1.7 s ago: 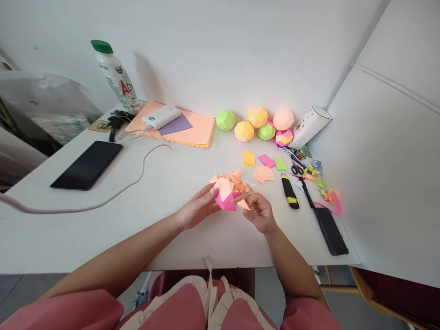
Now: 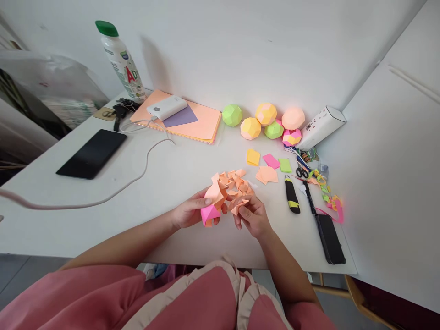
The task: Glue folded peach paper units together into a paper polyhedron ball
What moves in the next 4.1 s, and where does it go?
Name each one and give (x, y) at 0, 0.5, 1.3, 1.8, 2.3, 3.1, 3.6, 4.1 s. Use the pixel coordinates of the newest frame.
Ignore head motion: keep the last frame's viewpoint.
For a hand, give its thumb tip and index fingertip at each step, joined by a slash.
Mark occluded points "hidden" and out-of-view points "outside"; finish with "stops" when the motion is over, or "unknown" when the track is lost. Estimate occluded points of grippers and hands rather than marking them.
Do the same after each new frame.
folded peach paper unit: (239, 205) (236, 203) (231, 210) (232, 209) (231, 209) stops
left hand: (213, 200)/(229, 196) (214, 205)/(230, 193) (217, 213)/(232, 198) (218, 213)/(235, 197) (218, 213)/(234, 197) (219, 212)/(232, 196) (219, 211)/(232, 195) (219, 206)/(231, 198)
right hand: (241, 207)/(239, 207) (239, 207)/(238, 207) (229, 213)/(232, 209) (229, 213)/(232, 211) (228, 212)/(232, 210) (227, 212)/(228, 207) (225, 216)/(231, 216) (225, 215)/(234, 219)

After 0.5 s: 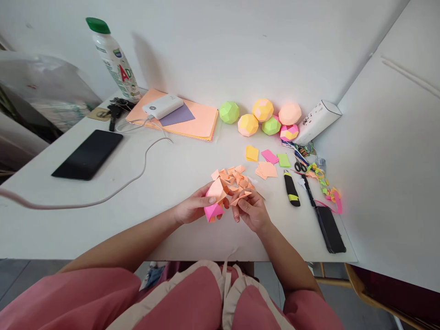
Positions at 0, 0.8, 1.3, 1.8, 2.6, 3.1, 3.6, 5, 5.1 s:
folded peach paper unit: (239, 197) (234, 204) stops
left hand: (217, 200)/(231, 188) (220, 207)/(234, 192) (222, 207)/(236, 192) (221, 207)/(235, 192) (222, 206)/(234, 191) (222, 205)/(234, 190) stops
right hand: (241, 201)/(240, 202) (232, 207)/(234, 204) (232, 207)/(234, 205) (231, 207)/(235, 205) (230, 207)/(230, 202) (228, 211)/(233, 210) (228, 210)/(237, 214) (233, 203)/(239, 210) (233, 203)/(239, 210)

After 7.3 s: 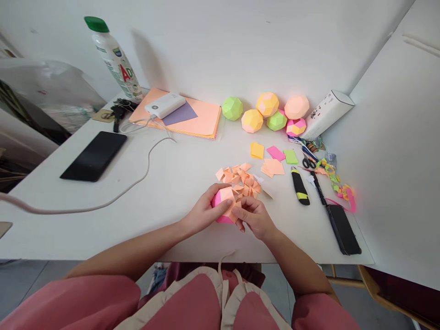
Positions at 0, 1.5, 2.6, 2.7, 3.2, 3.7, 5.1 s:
pink and peach partial paper ball: (224, 204) (231, 206) (228, 200) (228, 200) (229, 201) (230, 201) (236, 200)
folded peach paper unit: (235, 209) (240, 208) (237, 201) (237, 201) (237, 201) (238, 202) (243, 194)
left hand: (232, 198)/(231, 187) (233, 218)/(242, 187) (226, 211)/(235, 181) (227, 211)/(235, 182) (228, 209)/(234, 181) (230, 211)/(236, 183) (223, 204)/(239, 186)
right hand: (233, 208)/(237, 215) (240, 198)/(242, 207) (234, 207)/(237, 212) (233, 208)/(238, 214) (231, 211)/(234, 211) (231, 211)/(239, 214) (243, 197)/(244, 210)

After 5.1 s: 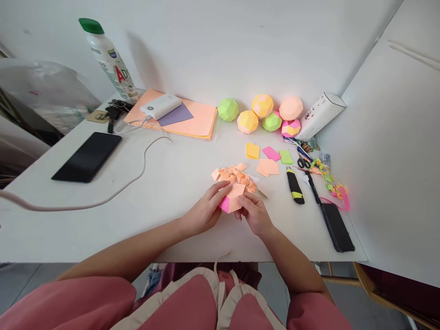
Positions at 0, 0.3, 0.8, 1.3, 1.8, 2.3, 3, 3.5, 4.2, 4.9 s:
pink and peach partial paper ball: (232, 198) (235, 192) (232, 189) (226, 188) (216, 181) (213, 178) (210, 179) (212, 180) (215, 183) (215, 184)
small translucent glue bottle: (258, 183) (258, 183) (258, 183) (258, 183) (258, 183) (262, 179) (253, 193) (248, 196) (245, 206) (248, 202)
folded peach paper unit: (238, 192) (244, 187) (242, 187) (238, 187) (225, 183) (222, 177) hidden hidden hidden hidden
left hand: (219, 203)/(234, 184) (218, 203)/(221, 177) (230, 199)/(236, 202) (230, 198)/(231, 198) (220, 184)/(222, 185) (215, 179)/(217, 179) (215, 176)/(218, 179) (219, 178)/(222, 180) (220, 183)/(224, 182) (222, 183)/(226, 184)
right hand: (238, 195)/(239, 208) (240, 195)/(242, 212) (237, 198)/(237, 214) (234, 197)/(235, 203) (264, 179)/(262, 187) (265, 185)/(265, 177) (247, 200)/(255, 187) (243, 200)/(250, 190) (238, 209)/(244, 202) (240, 208)/(252, 194)

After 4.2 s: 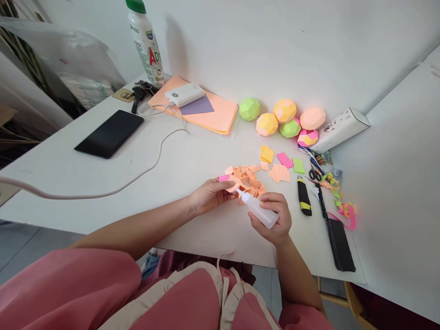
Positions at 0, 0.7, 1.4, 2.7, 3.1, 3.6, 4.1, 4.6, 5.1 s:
small translucent glue bottle: (261, 211) (265, 207) (259, 211) (260, 213) (264, 211) (259, 214) (264, 210) (286, 180) (275, 187)
right hand: (251, 212)/(261, 207) (255, 212)/(269, 200) (249, 219)/(263, 204) (249, 221)/(261, 208) (248, 220)/(262, 208) (244, 223)/(257, 209) (249, 218)/(264, 205) (276, 190)/(286, 195) (272, 193)/(277, 198)

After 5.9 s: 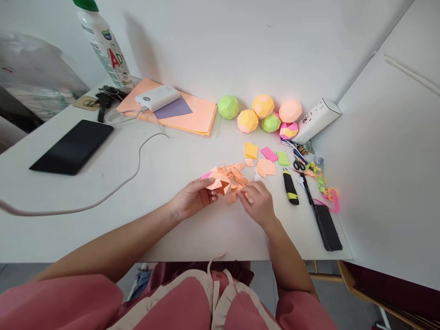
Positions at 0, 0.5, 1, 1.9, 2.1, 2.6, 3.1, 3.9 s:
small translucent glue bottle: (258, 178) (258, 178) (258, 178) (258, 178) (258, 178) (258, 178) (258, 178) (276, 174)
folded peach paper unit: (232, 198) (234, 197) (229, 205) (226, 200) (226, 198) (228, 195) (227, 194) (224, 192)
right hand: (242, 192)/(240, 194) (235, 201)/(230, 196) (235, 204)/(225, 209) (232, 205)/(221, 206) (231, 205)/(221, 207) (233, 204)/(224, 207) (246, 193)/(241, 192) (272, 176)/(280, 170)

